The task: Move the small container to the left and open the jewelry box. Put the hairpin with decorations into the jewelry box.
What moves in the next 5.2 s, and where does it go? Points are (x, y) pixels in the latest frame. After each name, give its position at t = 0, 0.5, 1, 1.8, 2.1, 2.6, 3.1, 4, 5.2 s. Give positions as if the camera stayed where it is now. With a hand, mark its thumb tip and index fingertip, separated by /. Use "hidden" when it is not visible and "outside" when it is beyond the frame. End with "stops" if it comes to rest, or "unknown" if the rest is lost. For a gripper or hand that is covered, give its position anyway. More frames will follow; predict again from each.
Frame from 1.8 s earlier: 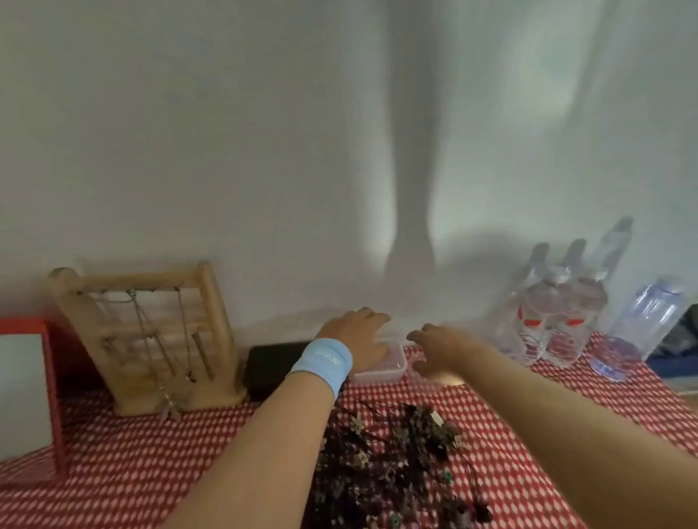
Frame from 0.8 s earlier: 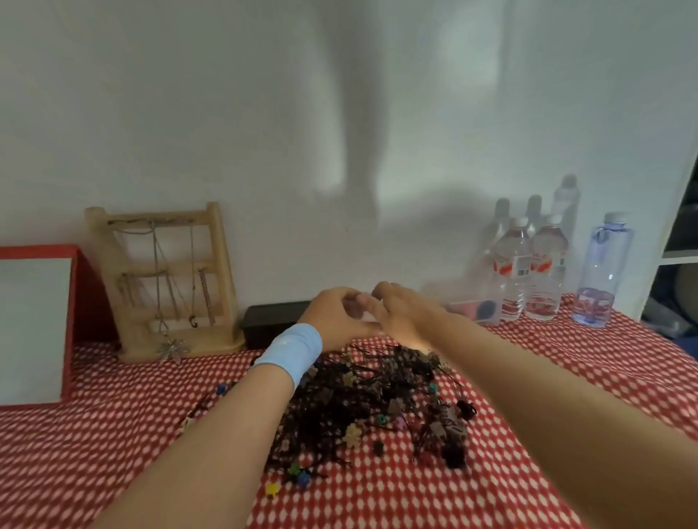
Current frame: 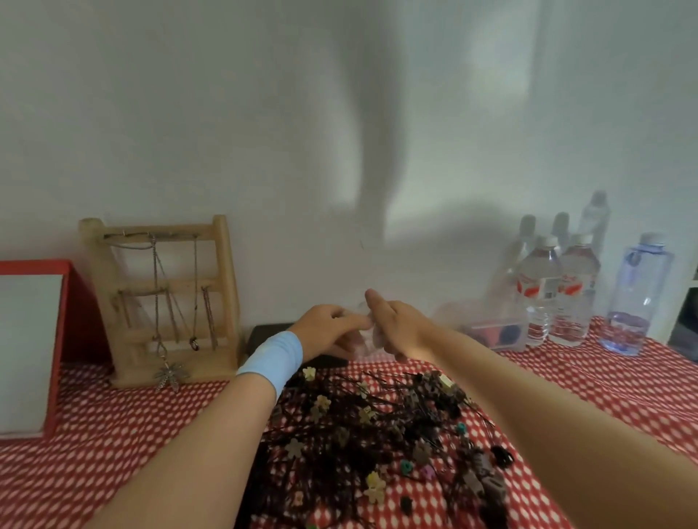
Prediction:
small clear plastic cup: (365, 334) (332, 323) (322, 326) (223, 395) (232, 397) hidden hidden hidden hidden
dark translucent jewelry box with hinged lid: (297, 345) (297, 345) (297, 345) (297, 345) (292, 346) (300, 345) (298, 344) (295, 321) (298, 337)
left hand: (368, 319)/(363, 331) (344, 338)/(332, 302) (329, 335)/(314, 299) (230, 405)/(219, 356) (263, 342)/(268, 323) (272, 353)/(280, 338) (274, 337)/(283, 322) (278, 354)/(291, 353) (296, 404)/(304, 392)
right hand: (367, 288)/(366, 329) (371, 329)/(384, 298) (350, 306)/(354, 296) (266, 371)/(249, 359) (323, 331)/(304, 327) (323, 351)/(323, 345) (323, 335)/(320, 330) (333, 344)/(313, 309) (318, 383)/(309, 383)

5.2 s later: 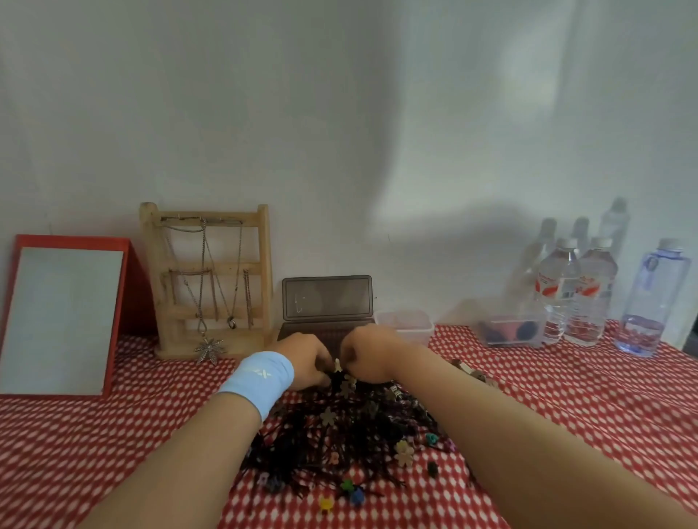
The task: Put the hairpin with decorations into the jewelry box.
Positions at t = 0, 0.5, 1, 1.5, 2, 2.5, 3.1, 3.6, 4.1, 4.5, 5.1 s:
cream flower hair clip: (337, 366) (337, 366) (337, 366) (337, 366) (332, 341) (332, 341) (332, 341) (332, 341) (332, 341) (332, 341) hidden
gray-brown flower hair clip: (328, 417) (328, 417) (328, 417) (328, 417) (328, 417) (328, 417) (326, 367) hidden hidden hidden hidden
black flower hair clip: (300, 374) (300, 374) (300, 374) (300, 374) (300, 374) (300, 374) (300, 374) (300, 374) (297, 375) (294, 375) (295, 328)
left hand: (328, 379)/(335, 370) (323, 359)/(321, 356) (319, 311)/(321, 305) (312, 351)/(315, 346) (304, 387)/(309, 380) (335, 406)/(340, 399) (323, 357)/(325, 360) (323, 318)/(329, 302) (313, 356)/(322, 356) (291, 364)/(306, 358) (290, 317)/(295, 311)
right hand: (349, 362)/(339, 363) (342, 389)/(339, 380) (347, 316)/(345, 318) (337, 344)/(319, 351) (353, 373)/(347, 359) (360, 417)/(363, 405) (358, 333)/(351, 337) (349, 309)/(336, 305) (343, 381)/(330, 378) (335, 317)/(328, 301) (320, 376)/(302, 365)

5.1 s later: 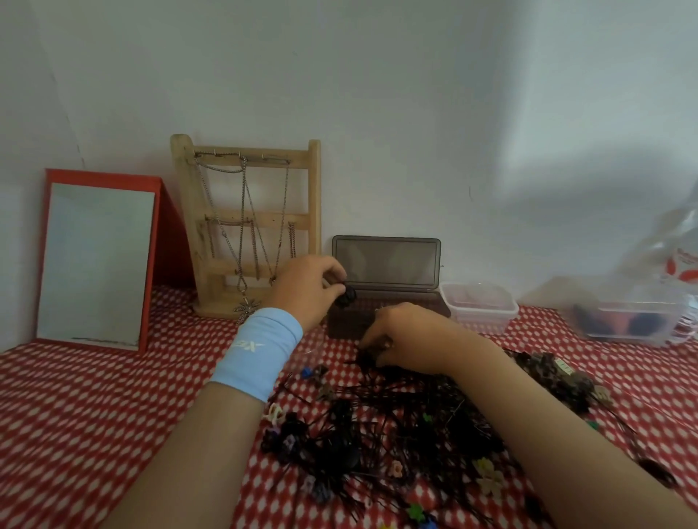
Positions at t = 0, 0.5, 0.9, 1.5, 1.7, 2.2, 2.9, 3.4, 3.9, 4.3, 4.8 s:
cream openwork claw clip: (275, 414) (275, 414) (275, 414) (275, 414) (275, 414) (275, 414) (275, 414) (263, 398) (275, 378) (284, 362) (335, 290)
small brown claw clip: (325, 392) (325, 392) (325, 392) (325, 392) (325, 392) (325, 392) (325, 392) (325, 393) (329, 394) (349, 353) (371, 309)
left hand: (342, 284)/(348, 276) (371, 346)/(379, 339) (375, 347)/(373, 337) (341, 317)/(351, 315) (341, 322)/(350, 316) (352, 273)/(355, 269) (286, 391)/(289, 385) (288, 386)/(280, 381) (307, 418)/(312, 407) (296, 381)/(304, 369) (344, 305)/(356, 296)
right hand: (375, 357)/(353, 341) (405, 289)/(392, 280) (387, 315)/(373, 318) (378, 343)/(362, 352) (375, 340)/(343, 338) (382, 283)/(368, 284) (325, 370)/(306, 371) (334, 371)/(328, 368) (330, 385)/(328, 375) (323, 391)/(310, 390) (385, 311)/(364, 302)

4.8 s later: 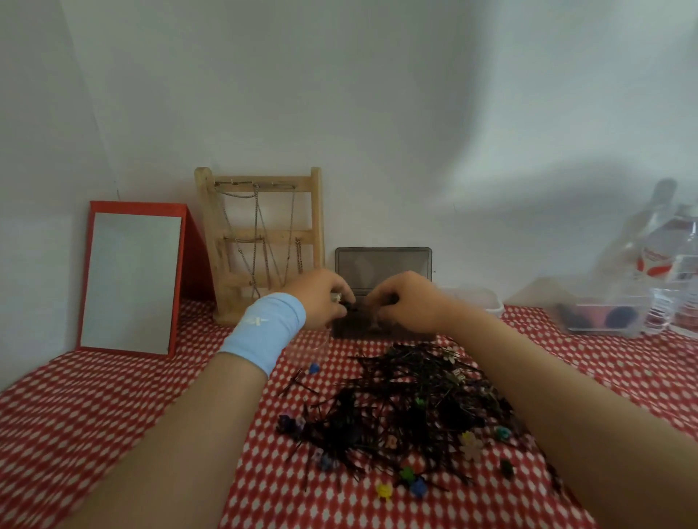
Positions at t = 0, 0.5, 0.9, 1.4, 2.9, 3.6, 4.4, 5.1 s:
left hand: (344, 308)/(355, 300) (353, 297)/(367, 280) (334, 384)/(335, 386) (345, 401)/(346, 393) (334, 317)/(341, 305) (386, 313)/(391, 313) (453, 364)/(447, 360) (412, 293)/(414, 288)
right hand: (380, 312)/(362, 305) (383, 300)/(375, 275) (357, 382)/(342, 386) (353, 401)/(341, 387) (351, 328)/(367, 354) (417, 295)/(399, 305) (467, 345)/(441, 337) (446, 293)/(434, 285)

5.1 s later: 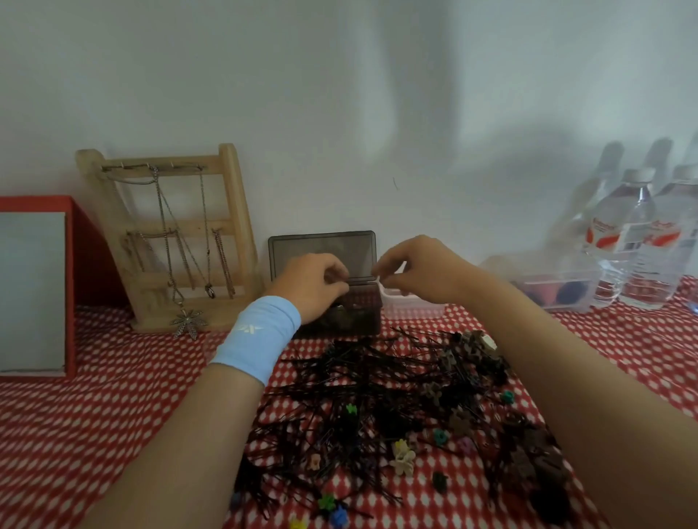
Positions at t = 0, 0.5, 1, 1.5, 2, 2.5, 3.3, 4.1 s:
beige flower hair clip: hidden hidden (415, 369) (396, 339) (393, 297) hidden hidden hidden
left hand: (348, 283)/(350, 277) (449, 386)/(449, 378) (424, 355)/(426, 350) (397, 328)/(410, 328) (384, 288)/(391, 288) (347, 259)/(349, 262) (364, 316)/(371, 314) (334, 286)/(333, 274)
right hand: (384, 281)/(372, 273) (444, 365)/(428, 359) (446, 327)/(421, 340) (438, 401)/(442, 388) (396, 280)/(394, 310) (372, 314)/(373, 321) (360, 284)/(351, 289) (367, 287)/(337, 278)

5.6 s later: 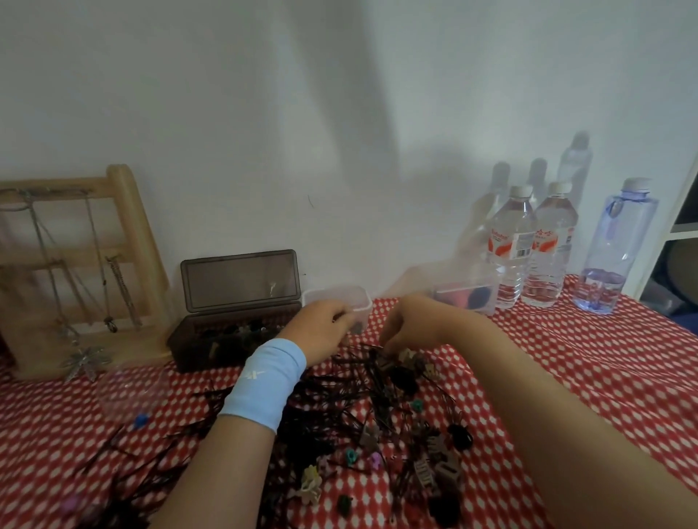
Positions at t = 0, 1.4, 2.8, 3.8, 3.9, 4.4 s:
left hand: (355, 312)/(356, 329) (358, 324)/(364, 321) (407, 364)/(407, 361) (379, 354)/(384, 350) (386, 351)/(395, 342) (364, 343)/(370, 341)
right hand: (382, 347)/(377, 344) (391, 355)/(381, 355) (435, 382)/(401, 354) (403, 337)/(387, 343) (405, 337)/(386, 346) (380, 330)/(369, 319)

